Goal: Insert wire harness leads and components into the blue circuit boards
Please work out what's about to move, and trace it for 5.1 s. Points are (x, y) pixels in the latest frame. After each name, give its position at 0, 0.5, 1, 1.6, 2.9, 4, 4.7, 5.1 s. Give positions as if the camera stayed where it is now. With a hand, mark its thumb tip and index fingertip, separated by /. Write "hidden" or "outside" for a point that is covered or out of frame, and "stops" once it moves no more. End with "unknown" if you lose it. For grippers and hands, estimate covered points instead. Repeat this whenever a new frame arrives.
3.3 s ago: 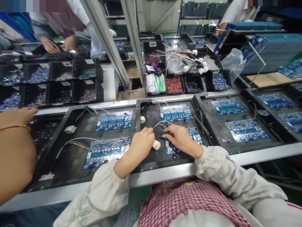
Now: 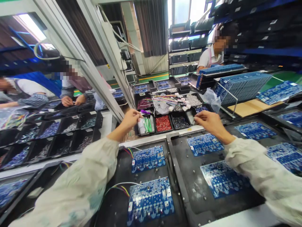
thin purple jumper wires: (143, 116) (145, 102) (136, 96) (138, 153) (136, 153) (130, 188) (133, 187) (133, 186)
left hand: (142, 114)/(141, 114) (145, 103)/(143, 102) (136, 96)/(137, 95) (134, 153)/(138, 153) (133, 155)/(134, 152) (122, 191)/(130, 187) (130, 191)/(134, 188) (130, 191)/(133, 188)
right hand: (193, 118)/(193, 118) (200, 119)/(198, 119) (194, 122)/(194, 122) (144, 159)/(142, 159) (137, 153)/(137, 153) (134, 194)/(134, 195) (137, 187)/(136, 189) (136, 188)/(136, 190)

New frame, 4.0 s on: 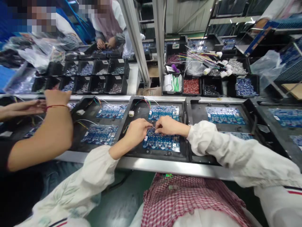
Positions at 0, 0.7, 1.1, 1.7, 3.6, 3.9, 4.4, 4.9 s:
left hand: (148, 127)/(153, 127) (153, 130)/(155, 129) (153, 130)/(155, 129) (152, 131)/(155, 129) (143, 121)/(145, 116) (140, 122)/(143, 122) (141, 123)/(144, 125) (140, 123)/(144, 126)
right hand: (156, 132)/(156, 133) (158, 130)/(157, 131) (158, 130)/(157, 131) (159, 131)/(158, 132) (212, 112)/(211, 113) (147, 123)/(147, 122) (147, 129)/(147, 128) (147, 128)/(148, 128)

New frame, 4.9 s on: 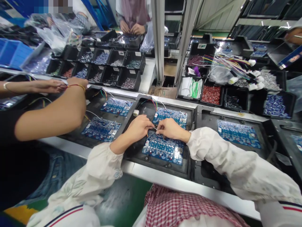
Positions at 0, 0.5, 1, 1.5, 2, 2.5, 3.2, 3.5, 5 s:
black tray with two blue circuit boards: (160, 136) (160, 136) (162, 131) (165, 127) (155, 127) stops
black tray with two blue circuit boards: (236, 151) (236, 151) (236, 151) (235, 149) (231, 148) stops
multicolored wire harness with white connector: (147, 128) (148, 129) (141, 123) stops
handful of small blue components: hidden hidden hidden hidden (272, 107) (272, 94) (234, 130) (220, 140) (229, 141)
left hand: (150, 126)/(154, 129) (151, 127)/(154, 130) (195, 154)/(204, 146) (222, 156)/(228, 153) (282, 105)/(275, 103) (282, 93)/(280, 97) (243, 121)/(239, 130) (232, 137)/(229, 138) (245, 147)/(235, 145)
right hand: (157, 133)/(158, 133) (156, 134)/(156, 134) (297, 172)/(294, 175) (290, 172)/(278, 170) outside/(288, 163) (284, 111)/(278, 112) (243, 126)/(239, 127) (234, 130)/(232, 131) (237, 136)/(233, 136)

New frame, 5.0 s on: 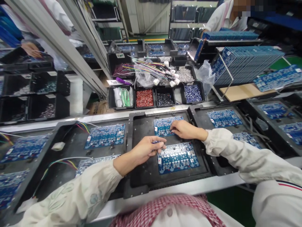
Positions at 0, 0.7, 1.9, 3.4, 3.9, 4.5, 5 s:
handful of small blue components: (157, 143) (164, 145) (162, 164) (157, 176) (164, 172) (163, 168) (189, 105)
left hand: (167, 144)/(165, 143) (171, 141)/(170, 146) (169, 162)/(167, 166) (170, 166)/(163, 172) (177, 163)/(172, 171) (171, 161)/(174, 166) (195, 103)/(199, 106)
right hand: (173, 131)/(171, 131) (171, 137)/(171, 136) (170, 159)/(171, 157) (179, 163)/(183, 164) (177, 168)/(180, 165) (191, 162)/(193, 161) (186, 152)/(186, 149)

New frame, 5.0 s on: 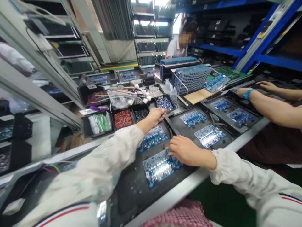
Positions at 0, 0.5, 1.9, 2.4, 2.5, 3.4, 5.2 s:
small metal components: hidden hidden hidden hidden (122, 102) (133, 121) hidden
left hand: (165, 113)/(169, 114) (128, 108)/(129, 109) (117, 101)/(120, 99) unknown
right hand: (168, 156)/(168, 154) (154, 114)/(154, 116) (146, 117)/(148, 120) (144, 120)/(146, 122) (144, 120)/(146, 123) (144, 121)/(143, 123) (151, 134)/(152, 134)

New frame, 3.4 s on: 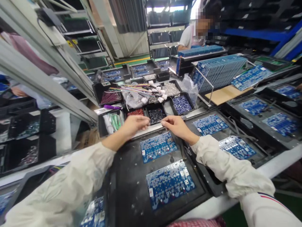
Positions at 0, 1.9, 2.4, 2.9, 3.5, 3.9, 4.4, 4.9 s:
small metal components: (148, 122) hidden hidden (126, 95) (140, 148) (139, 168) (141, 166) (150, 174)
right hand: (161, 124)/(160, 125) (167, 136)/(167, 136) (151, 135)/(150, 136) (149, 133)/(149, 134) (142, 145)/(144, 146) (154, 138)/(157, 137) (155, 139)/(157, 137) (154, 170)/(157, 168)

